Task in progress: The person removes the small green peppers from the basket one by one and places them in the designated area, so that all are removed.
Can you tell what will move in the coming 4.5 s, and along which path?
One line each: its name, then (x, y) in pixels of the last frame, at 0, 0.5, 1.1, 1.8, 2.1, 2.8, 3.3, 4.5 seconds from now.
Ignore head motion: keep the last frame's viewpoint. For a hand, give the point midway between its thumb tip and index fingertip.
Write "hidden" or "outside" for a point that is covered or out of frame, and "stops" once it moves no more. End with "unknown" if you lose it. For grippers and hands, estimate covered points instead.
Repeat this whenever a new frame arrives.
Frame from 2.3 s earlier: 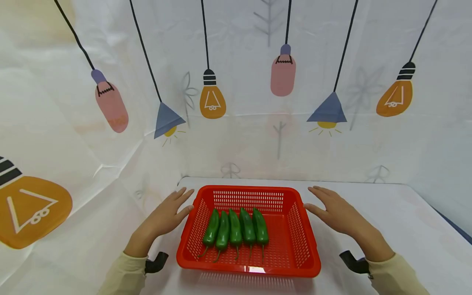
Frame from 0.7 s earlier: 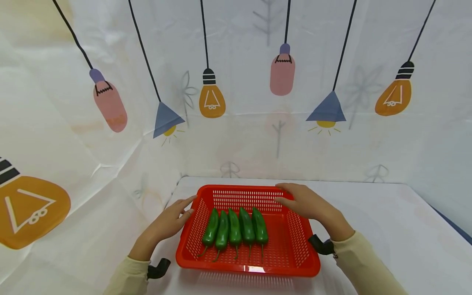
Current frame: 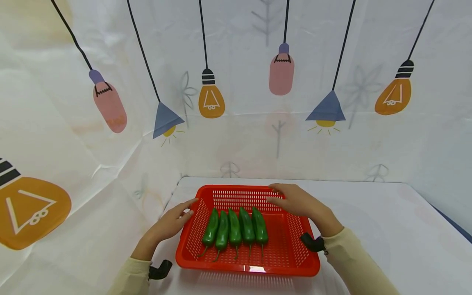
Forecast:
right hand: (269, 196) (265, 195) (261, 200) (258, 204) (260, 208) (263, 217) (261, 220) (260, 215)

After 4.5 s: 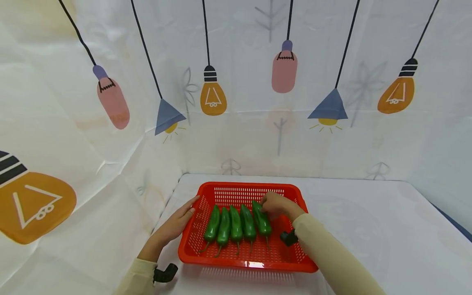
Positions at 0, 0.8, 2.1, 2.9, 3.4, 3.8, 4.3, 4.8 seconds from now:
small green pepper: (262, 219) (265, 216) (273, 210) (289, 205) (296, 204) (303, 204) (309, 205) (316, 208)
right hand: (262, 213) (264, 210) (271, 203) (290, 197) (297, 196) (305, 196) (311, 197) (318, 200)

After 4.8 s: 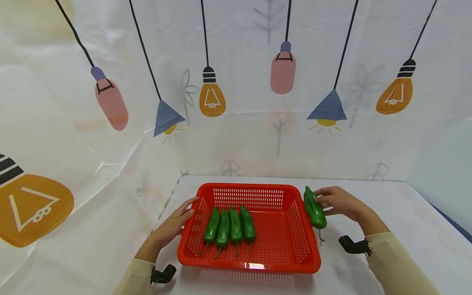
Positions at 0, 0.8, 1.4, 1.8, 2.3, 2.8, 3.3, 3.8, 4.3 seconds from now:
small green pepper: (315, 209) (323, 214) (320, 223) stops
right hand: (317, 201) (326, 208) (323, 217) (321, 220) (319, 220) (321, 211) (316, 205) (312, 199) (309, 192)

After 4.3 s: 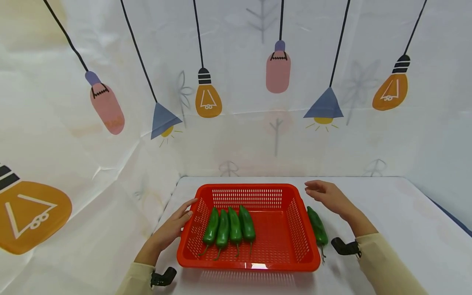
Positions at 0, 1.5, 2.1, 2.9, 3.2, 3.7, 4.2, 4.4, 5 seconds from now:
right hand: (308, 190) (285, 181) (275, 184) (261, 198) (259, 202) (254, 208) (250, 213) (251, 215) (250, 219)

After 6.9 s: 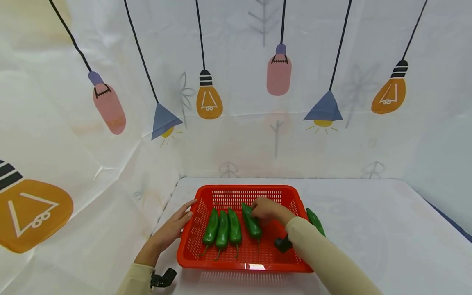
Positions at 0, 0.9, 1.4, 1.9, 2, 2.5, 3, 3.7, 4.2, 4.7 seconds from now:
small green pepper: (251, 221) (256, 217) (260, 215) (265, 214) (266, 213) (270, 211) (272, 208) (281, 204) (287, 203) (294, 203)
right hand: (251, 218) (255, 212) (259, 211) (263, 209) (264, 209) (268, 205) (272, 201) (281, 198) (288, 197) (296, 196)

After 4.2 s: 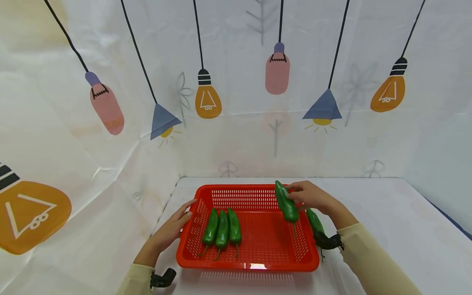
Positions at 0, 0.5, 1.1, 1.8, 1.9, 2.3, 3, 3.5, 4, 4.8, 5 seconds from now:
small green pepper: (286, 202) (294, 202) (303, 204) (312, 206) (313, 207) (318, 209) (323, 214) (327, 218) (329, 221) (331, 227) (331, 228)
right hand: (287, 196) (295, 195) (305, 198) (316, 200) (317, 201) (323, 202) (329, 207) (332, 211) (333, 215) (335, 222) (335, 223)

